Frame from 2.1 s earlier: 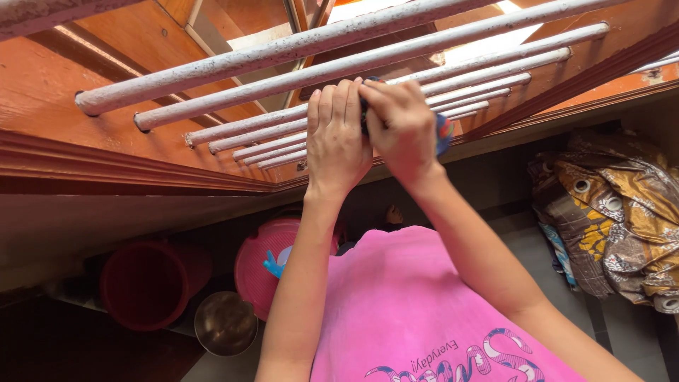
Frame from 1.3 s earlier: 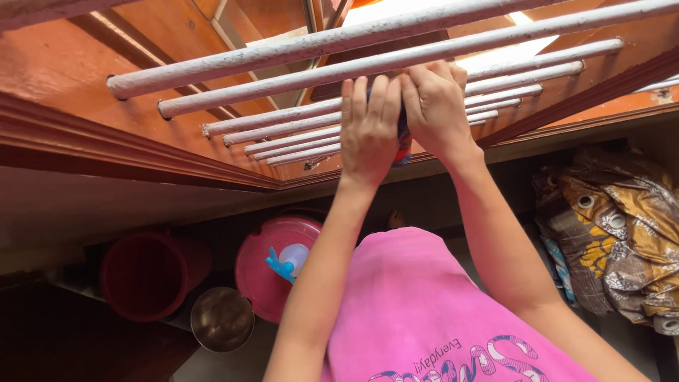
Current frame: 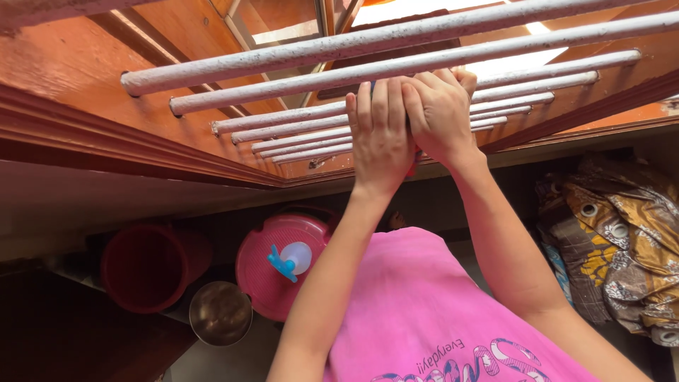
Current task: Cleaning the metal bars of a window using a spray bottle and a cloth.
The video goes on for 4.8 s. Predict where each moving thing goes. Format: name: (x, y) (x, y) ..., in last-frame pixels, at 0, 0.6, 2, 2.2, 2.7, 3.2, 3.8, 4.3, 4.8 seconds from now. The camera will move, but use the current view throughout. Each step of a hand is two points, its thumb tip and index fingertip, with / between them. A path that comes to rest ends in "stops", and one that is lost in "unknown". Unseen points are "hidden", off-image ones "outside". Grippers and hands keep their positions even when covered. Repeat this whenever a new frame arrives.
dark blue cloth with red floral print: (408, 154) (348, 122) (302, 156) (305, 177) (297, 147) (310, 125) (301, 129) (324, 129) (319, 155)
left hand: (417, 113)/(399, 77) (353, 127)/(337, 93) (274, 114)/(260, 97) (348, 105)/(339, 87) (281, 120)/(263, 100) (326, 135)/(305, 118) (302, 132)/(283, 118) (321, 142)/(298, 120) (287, 166)/(261, 152)
right hand: (405, 87)/(397, 86) (409, 89)/(395, 80) (400, 88)/(396, 81) (397, 86)/(394, 82) (397, 90)/(395, 82) (398, 88)/(396, 82) (398, 89)/(396, 83) (337, 168)/(330, 148) (260, 157)/(246, 140)

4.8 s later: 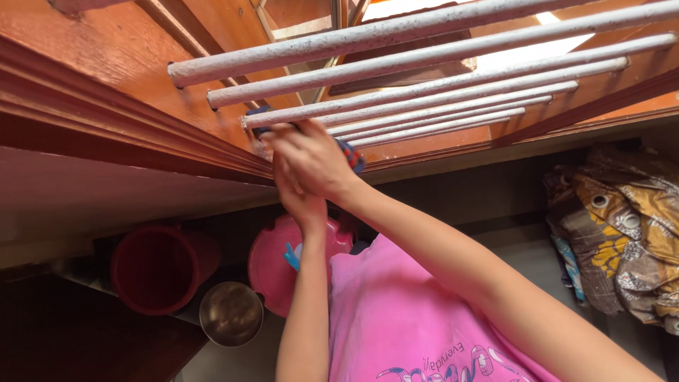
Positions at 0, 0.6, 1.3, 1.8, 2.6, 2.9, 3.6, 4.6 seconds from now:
dark blue cloth with red floral print: (342, 153) (257, 137) (343, 152) (382, 135) (398, 145) (435, 138) (433, 135) (493, 118)
left hand: (306, 165)/(280, 152) (264, 145)/(281, 124) (263, 144)/(278, 121) (293, 142)/(326, 115) (307, 136)/(345, 115) (322, 132)/(358, 115) (328, 127)/(365, 109) (404, 110)/(433, 92)
right hand: (283, 155)/(270, 139) (279, 160)/(264, 133) (280, 155)/(267, 127) (345, 130)/(338, 109) (416, 122)/(403, 108) (364, 134)/(357, 115) (456, 106)/(446, 86) (518, 95)/(512, 75)

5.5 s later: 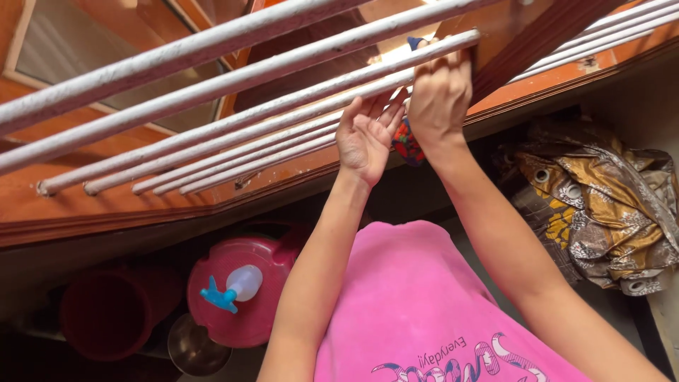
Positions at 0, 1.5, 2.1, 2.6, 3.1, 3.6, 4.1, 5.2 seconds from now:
dark blue cloth with red floral print: (408, 138) (389, 110) (362, 132) (326, 147) (303, 163) (294, 162) (287, 163) (273, 158)
left hand: (357, 99)/(382, 82) (339, 110)/(365, 93) (296, 123)/(320, 104) (248, 139)/(270, 117) (222, 151)/(245, 124) (207, 156)/(230, 128) (214, 155)/(235, 125) (215, 155)/(232, 130)
right hand: (425, 67)/(429, 51) (406, 94)/(400, 63) (390, 104)/(375, 77) (360, 118)/(341, 95) (338, 135)/(313, 112) (328, 139)/(301, 118) (310, 139)/(285, 119) (288, 150)/(259, 126)

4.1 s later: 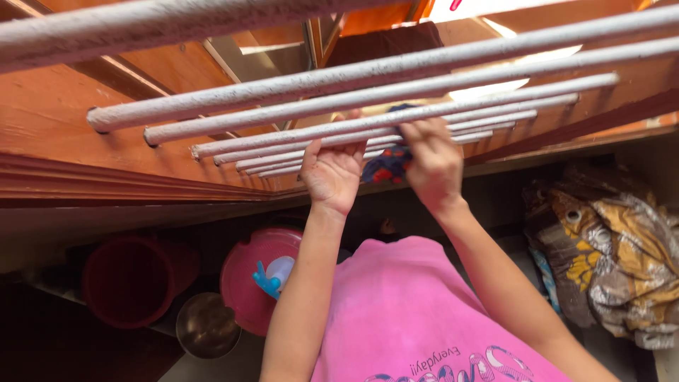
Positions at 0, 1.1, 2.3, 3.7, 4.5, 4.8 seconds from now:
dark blue cloth with red floral print: (390, 159) (381, 152) (340, 156) (328, 167) stops
left hand: (319, 139)/(341, 114) (315, 139)/(334, 118) (256, 153)/(270, 127) (252, 164)/(263, 137) stops
right hand: (417, 141)/(403, 118) (396, 147)/(380, 120) (331, 165)/(302, 138) (253, 158)/(238, 132) (247, 153)/(237, 140) (252, 160)/(232, 137)

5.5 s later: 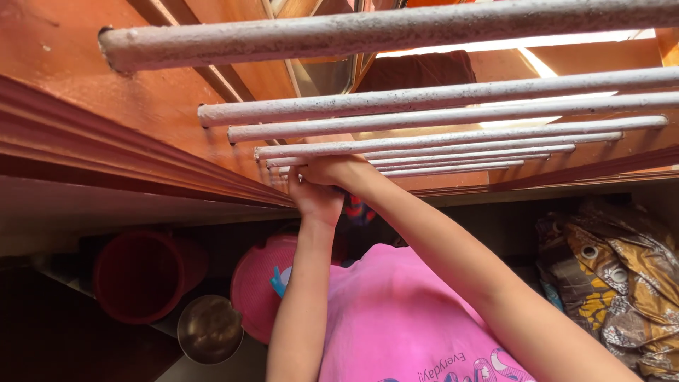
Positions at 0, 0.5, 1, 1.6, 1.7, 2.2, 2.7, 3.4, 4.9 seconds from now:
dark blue cloth with red floral print: (358, 207) (386, 204) (394, 164) (421, 180) (446, 180) (441, 176) (440, 173) (473, 166) (560, 177)
left hand: (295, 159)/(315, 140) (314, 150)/(333, 129) (341, 146)/(360, 130) (357, 155)/(388, 141) (363, 156)/(385, 166) (362, 153)/(393, 148) (370, 152)/(402, 145) (399, 151)/(435, 142) (467, 142)/(509, 140)
right hand: (304, 158)/(301, 141) (356, 166)/(352, 134) (385, 161)/(388, 147) (435, 163)/(427, 154) (460, 157)/(453, 148) (466, 156)/(458, 146) (452, 165)/(441, 148) (480, 156)/(477, 138) (574, 131)/(586, 113)

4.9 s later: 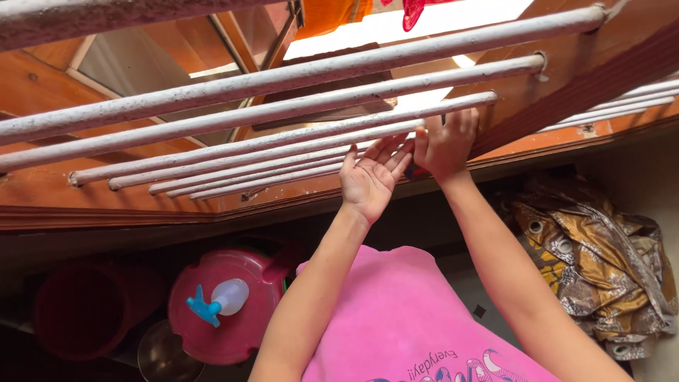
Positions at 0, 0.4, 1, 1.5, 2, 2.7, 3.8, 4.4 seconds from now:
dark blue cloth with red floral print: (418, 166) (420, 167) (417, 157) (364, 145) (505, 119) (436, 131) (460, 126) (446, 112)
left hand: (353, 141)/(390, 132) (357, 146)/(393, 135) (348, 145)/(384, 139) (343, 151)/(377, 140) (376, 140)/(402, 128) (365, 118)/(395, 99) (336, 117)/(348, 94) (347, 109)/(352, 93)
right hand: (418, 118)/(427, 98) (414, 111)/(425, 110) (420, 126)/(427, 105) (380, 153)/(369, 136) (532, 68)/(542, 47) (470, 65)/(468, 38) (522, 61)/(521, 22) (465, 61)/(456, 30)

